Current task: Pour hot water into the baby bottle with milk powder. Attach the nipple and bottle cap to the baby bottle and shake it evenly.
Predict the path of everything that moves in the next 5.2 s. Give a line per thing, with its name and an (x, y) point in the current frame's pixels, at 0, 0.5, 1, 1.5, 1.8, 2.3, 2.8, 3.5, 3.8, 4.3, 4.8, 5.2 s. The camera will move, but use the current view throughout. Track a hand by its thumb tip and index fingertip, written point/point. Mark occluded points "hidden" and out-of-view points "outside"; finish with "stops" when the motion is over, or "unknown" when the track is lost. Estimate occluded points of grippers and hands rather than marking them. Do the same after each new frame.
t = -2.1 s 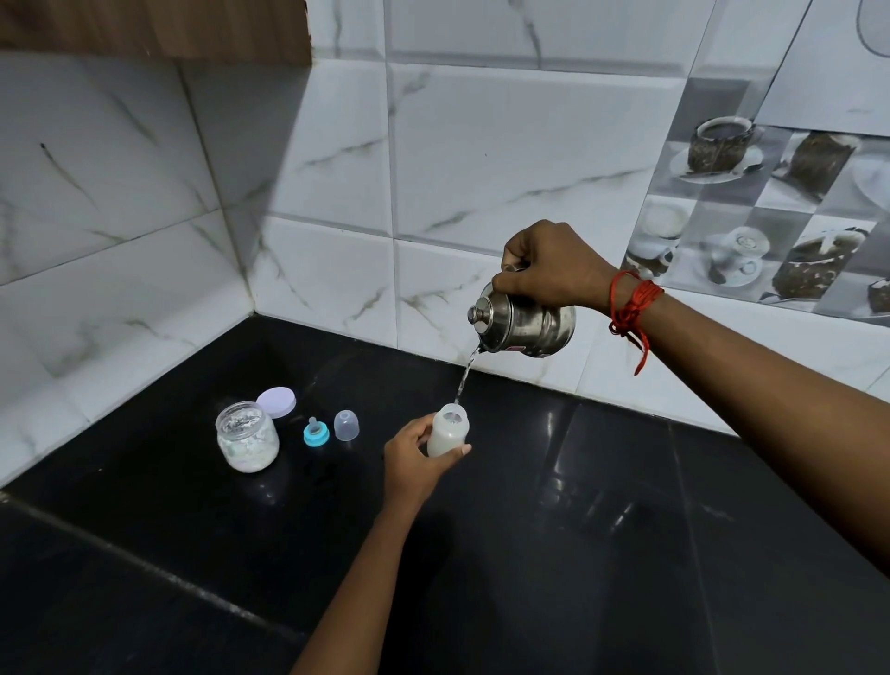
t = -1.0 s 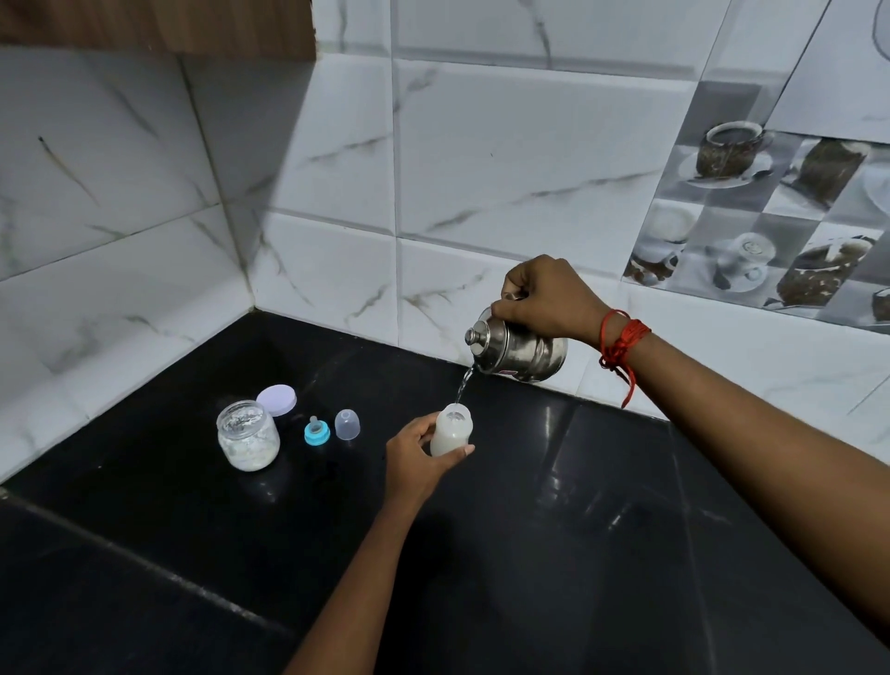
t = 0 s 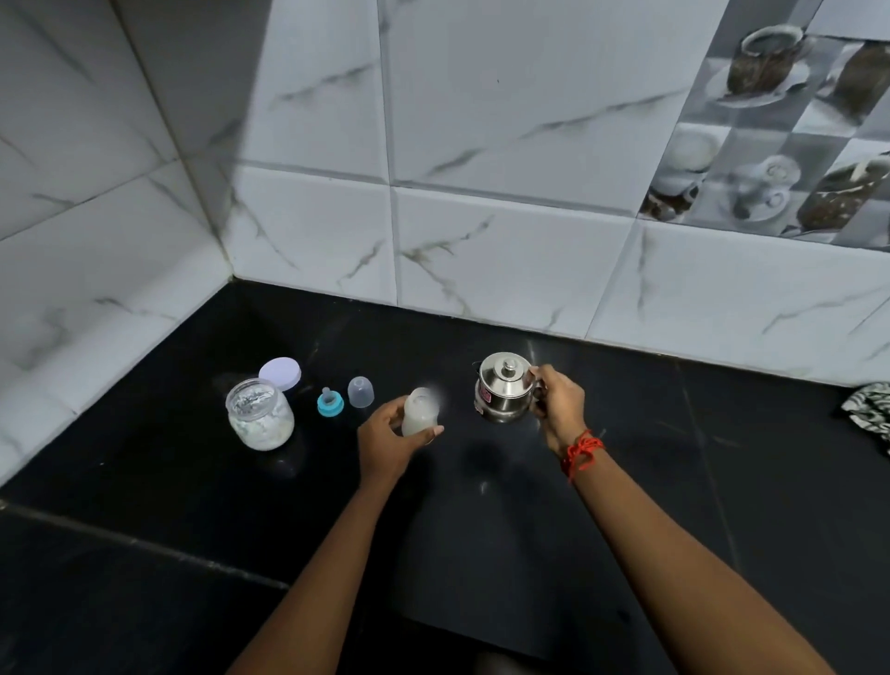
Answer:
small steel kettle: (505, 388) (500, 416) (498, 421) (477, 412) stops
baby bottle: (420, 413) (384, 419) (384, 420) (385, 423) (376, 420) (375, 419) (376, 424) stops
bottle nipple with blue ring: (330, 402) (330, 402) (330, 402) (330, 402) (330, 402) (337, 354) (372, 400) (372, 401) (372, 401) (374, 400) stops
left hand: (440, 433)/(419, 406) (404, 435)/(381, 415) (405, 439)/(384, 416) (399, 444)/(378, 425) (388, 437)/(366, 420) (388, 436)/(368, 417) (389, 435)/(367, 418) (390, 437)/(367, 420) (390, 438)/(369, 420) (391, 438)/(369, 423) (388, 440)/(371, 424) (388, 447)/(373, 423)
right hand: (532, 374)/(529, 381) (525, 403)/(523, 406) (521, 408)/(524, 417) (359, 374)/(355, 352) (335, 412)/(310, 388) (350, 361)/(327, 349) (389, 400)/(359, 391) (385, 413)/(360, 385) (365, 420)/(373, 378) (361, 418)/(371, 387) (364, 415)/(371, 389) (392, 431)/(378, 396)

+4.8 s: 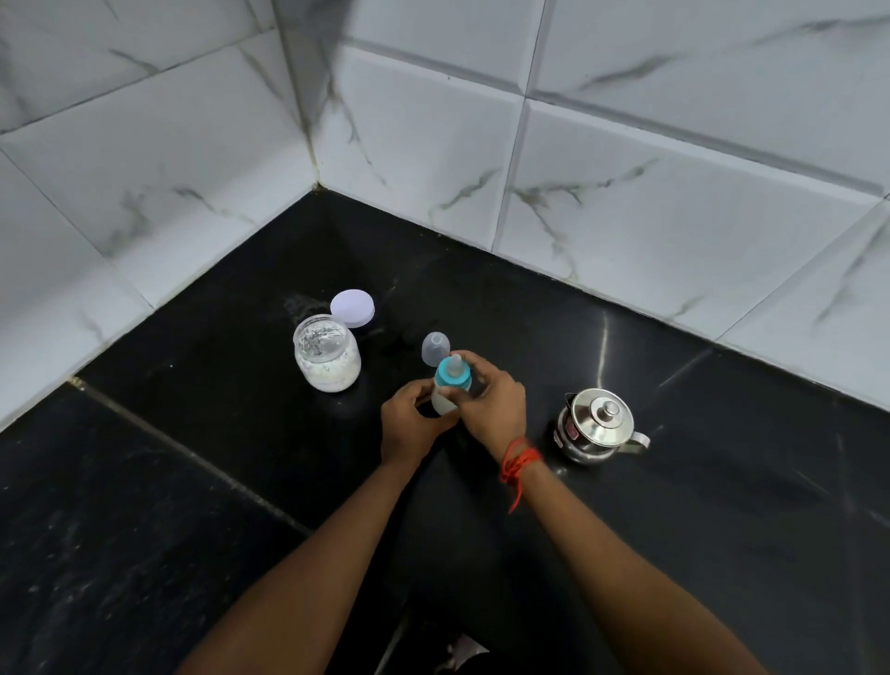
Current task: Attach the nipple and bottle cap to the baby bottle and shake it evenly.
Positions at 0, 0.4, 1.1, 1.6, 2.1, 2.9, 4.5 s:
baby bottle: (446, 395) (448, 400) (444, 400) (444, 399) (444, 402) (490, 372) (504, 343)
bottle nipple with blue ring: (453, 373) (452, 375) (447, 378) (448, 378) (447, 381) (509, 323) (558, 294)
clear bottle cap: (435, 348) (435, 348) (445, 317) (451, 368) (446, 373) (521, 302) (581, 273)
left hand: (458, 414)/(443, 392) (458, 423)/(445, 391) (445, 426)/(429, 391) (446, 427)/(431, 390) (445, 427)/(433, 391) (421, 422)/(385, 387) (415, 428)/(381, 400)
right hand: (441, 388)/(452, 356) (468, 411)/(458, 365) (454, 324)/(435, 297) (468, 370)/(433, 343) (466, 386)/(432, 347) (512, 296)/(488, 304) (622, 251)/(565, 276)

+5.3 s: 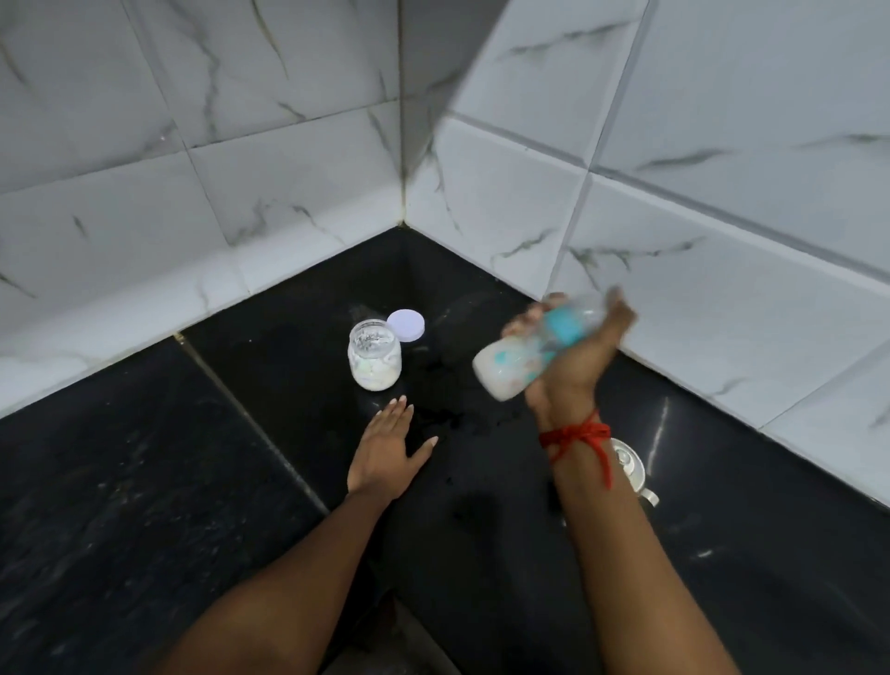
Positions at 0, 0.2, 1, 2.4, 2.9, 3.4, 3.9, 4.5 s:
baby bottle: (515, 362) (514, 364) (556, 328) (532, 338) (511, 370) (523, 358) (518, 372) (510, 373)
bottle nipple with blue ring: (565, 326) (567, 331) (623, 299) (587, 305) (552, 324) (570, 322) (552, 325) (543, 324)
clear bottle cap: (588, 310) (592, 317) (655, 287) (614, 292) (568, 305) (593, 307) (568, 303) (556, 301)
right hand: (611, 287)/(564, 300) (605, 299)/(549, 312) (622, 309)/(593, 299) (602, 293)/(563, 317) (604, 277)/(550, 308) (606, 285)/(552, 308) (614, 279)/(559, 314) (612, 271)/(556, 301)

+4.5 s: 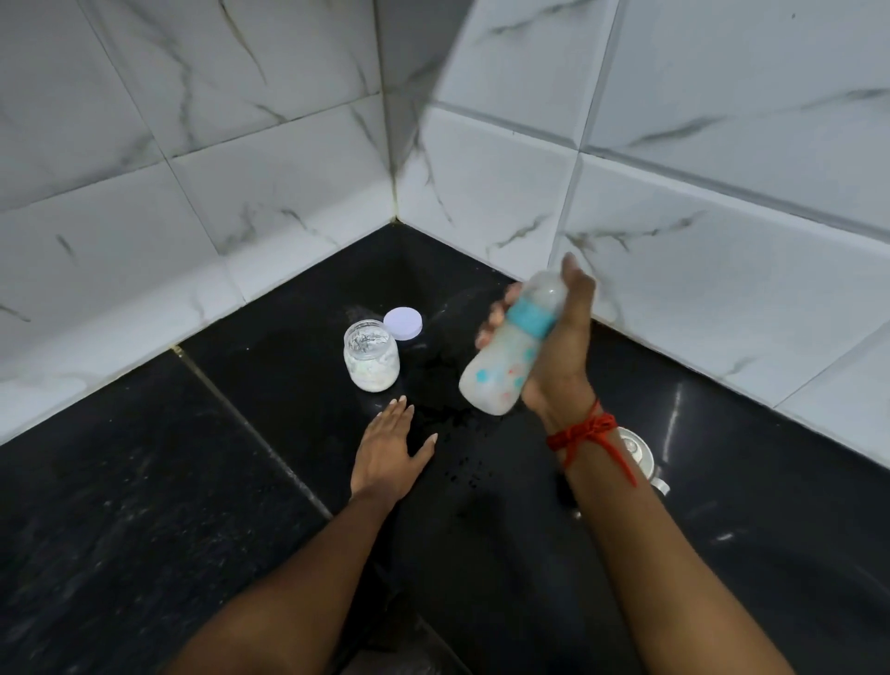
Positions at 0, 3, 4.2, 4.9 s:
baby bottle: (501, 370) (556, 347) (575, 341) (524, 371)
bottle nipple with blue ring: (531, 317) (623, 312) (649, 317) (582, 328)
clear bottle cap: (544, 292) (655, 301) (683, 313) (610, 309)
right hand: (600, 256)/(543, 292) (661, 283)/(585, 303) (653, 293)/(593, 295) (664, 285)/(590, 304)

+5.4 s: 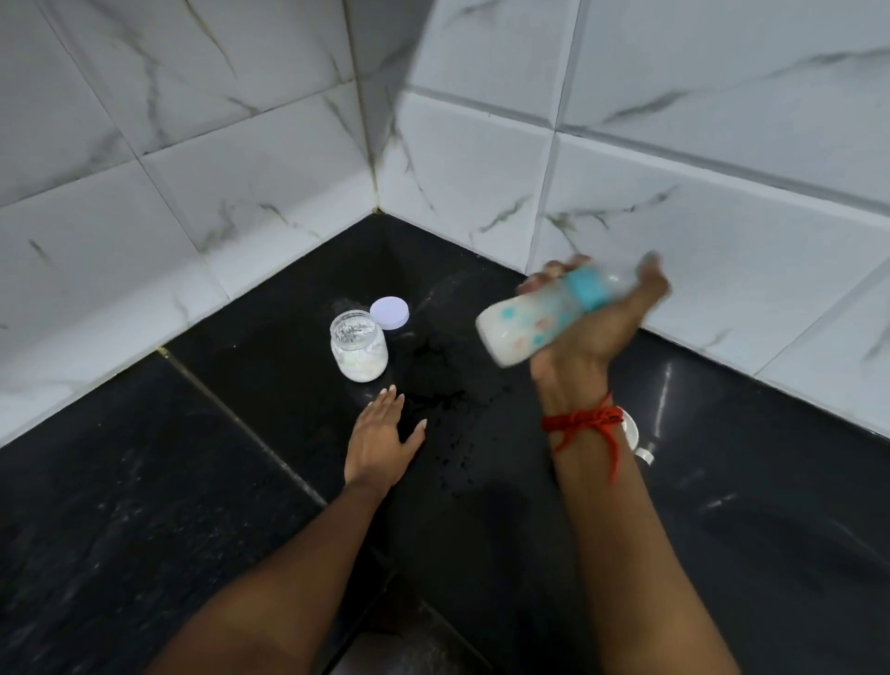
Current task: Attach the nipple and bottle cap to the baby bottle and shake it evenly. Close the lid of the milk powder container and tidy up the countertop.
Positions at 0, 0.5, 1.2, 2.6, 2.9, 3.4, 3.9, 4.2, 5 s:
baby bottle: (526, 323) (502, 354) (527, 322) (484, 370) (479, 388) stops
bottle nipple with blue ring: (587, 288) (551, 302) (593, 288) (487, 343) (482, 364) stops
clear bottle cap: (616, 278) (573, 281) (623, 278) (488, 332) (483, 353) stops
lavender jar lid: (389, 312) (389, 312) (389, 312) (389, 312) (389, 312) (389, 312) (384, 310) (384, 315) (352, 334)
left hand: (421, 420)/(397, 394) (422, 420)/(399, 394) (420, 420)/(397, 394) (422, 418)/(398, 393) (422, 419)/(398, 393) (376, 398)/(338, 386) (381, 371)/(347, 340) stops
right hand: (636, 266)/(566, 283) (599, 247)/(538, 282) (616, 265)/(549, 302) (465, 362)/(481, 340) (465, 378)/(479, 356) (439, 313)/(454, 295) (394, 320)/(365, 288) (392, 334)/(369, 303) (371, 334)/(326, 321)

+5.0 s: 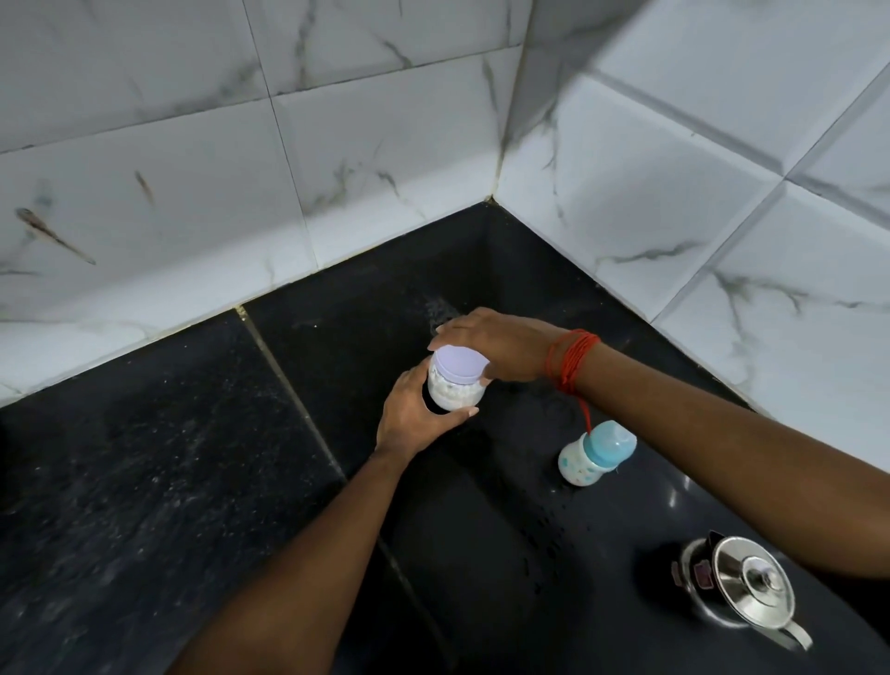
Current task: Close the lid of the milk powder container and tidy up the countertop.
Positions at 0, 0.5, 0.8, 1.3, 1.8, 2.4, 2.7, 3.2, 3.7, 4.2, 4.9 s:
small steel kettle: (736, 583) (736, 583) (736, 583) (736, 583) (736, 583) (736, 583) (736, 583) (743, 599) (753, 553) (626, 381) (551, 393)
glass jar of milk powder: (455, 383) (458, 382) (457, 381) (457, 382) (454, 385) (472, 355) stops
lavender jar lid: (459, 363) (462, 362) (460, 359) (458, 364) (453, 365) (472, 333) (480, 326) stops
left hand: (477, 411)/(439, 359) (476, 411)/(440, 358) (477, 410)/(437, 358) (475, 412)/(438, 362) (479, 414)/(440, 365) (480, 436)/(443, 392) (479, 440)/(441, 397) stops
right hand: (483, 371)/(434, 341) (443, 340)/(507, 340) (484, 368)/(434, 333) (478, 378)/(430, 341) (455, 390)/(433, 341) (473, 371)/(457, 308) (542, 365)/(556, 326) (712, 600)/(762, 582) (729, 565)/(774, 540) (656, 394)/(615, 358) (575, 399)/(535, 361)

